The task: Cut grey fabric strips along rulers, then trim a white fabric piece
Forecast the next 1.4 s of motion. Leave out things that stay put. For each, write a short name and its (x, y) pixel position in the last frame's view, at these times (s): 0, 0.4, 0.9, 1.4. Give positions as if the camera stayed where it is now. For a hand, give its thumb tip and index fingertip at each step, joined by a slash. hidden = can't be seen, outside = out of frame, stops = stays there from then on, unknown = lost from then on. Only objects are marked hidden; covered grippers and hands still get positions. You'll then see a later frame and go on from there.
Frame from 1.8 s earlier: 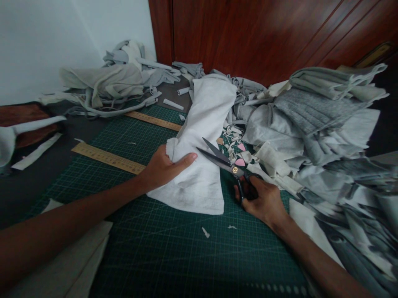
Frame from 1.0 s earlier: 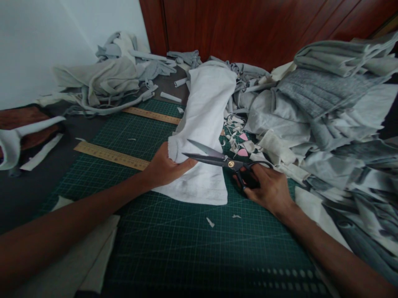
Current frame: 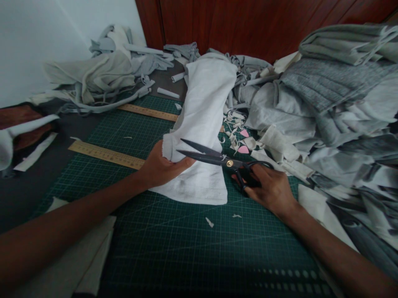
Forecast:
black tailor's scissors: (229, 163) (229, 164) (230, 164) (237, 160)

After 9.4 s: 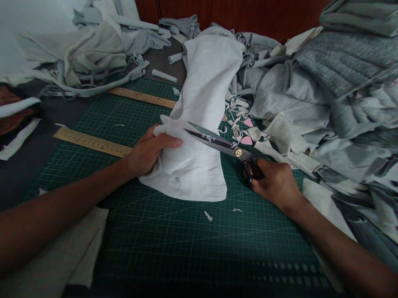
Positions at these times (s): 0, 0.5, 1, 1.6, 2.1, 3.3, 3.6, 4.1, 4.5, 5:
black tailor's scissors: (238, 152) (293, 114) (252, 133) (226, 145) (233, 145) (236, 136) (236, 143) (235, 135) (227, 149) (241, 160)
long white fabric piece: hidden hidden (199, 119) (200, 115) (198, 117) (193, 113) (191, 115) (193, 116) (197, 114) (198, 120)
right hand: (253, 174)/(254, 176) (273, 146)/(267, 149) (246, 164)/(245, 161) (242, 172)/(240, 162) (242, 172)/(245, 163) (241, 164)/(246, 157) (238, 167)/(244, 161) (235, 160)/(242, 153) (243, 168)/(240, 159) (256, 174)/(256, 171)

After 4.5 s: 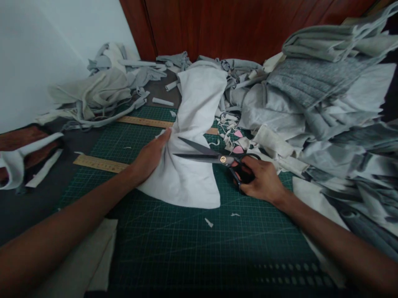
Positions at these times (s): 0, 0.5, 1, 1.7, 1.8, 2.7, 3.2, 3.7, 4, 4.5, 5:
black tailor's scissors: (223, 159) (235, 168) (239, 175) (246, 176) (246, 176) (244, 178) stops
long white fabric piece: (193, 132) (194, 138) (190, 138) (186, 141) stops
left hand: (176, 134)/(179, 142) (183, 179)/(178, 170) (177, 171)/(176, 169) (175, 173)/(173, 161) (175, 174)/(173, 161) (183, 184)/(174, 161) (184, 184)/(176, 160) (184, 185)/(174, 159) (184, 185)/(175, 162) (183, 188)/(171, 156) (183, 186)/(170, 164)
right hand: (238, 175)/(235, 167) (250, 179)/(251, 177) (250, 180)/(250, 177) (251, 180)/(256, 182) (252, 181)/(256, 183) (250, 181)/(253, 182) (250, 181)/(251, 179) (249, 181)/(250, 178) (250, 181)/(250, 177) (249, 181)/(250, 179) (253, 187)/(254, 186)

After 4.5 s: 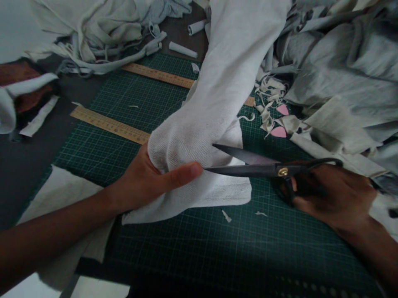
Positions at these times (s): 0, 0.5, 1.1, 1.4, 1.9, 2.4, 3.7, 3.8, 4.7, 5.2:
black tailor's scissors: (282, 171) (280, 171) (280, 173) (279, 173) (280, 173) (282, 168) (280, 168) (280, 166) (281, 167) (287, 160)
left hand: (202, 169)/(187, 123) (201, 166)/(185, 133) (202, 168)/(190, 133) (203, 169)/(191, 130) (206, 168)/(192, 124) (207, 169)/(192, 127) (198, 165)/(188, 139) (197, 167)/(186, 139) (204, 172)/(192, 144) (203, 168)/(197, 155)
right hand: (290, 175)/(291, 172) (292, 183)/(294, 183) (290, 184)/(290, 173) (290, 183)/(292, 186) (287, 185)/(294, 189) (287, 186)/(297, 190) (294, 181)/(300, 188) stops

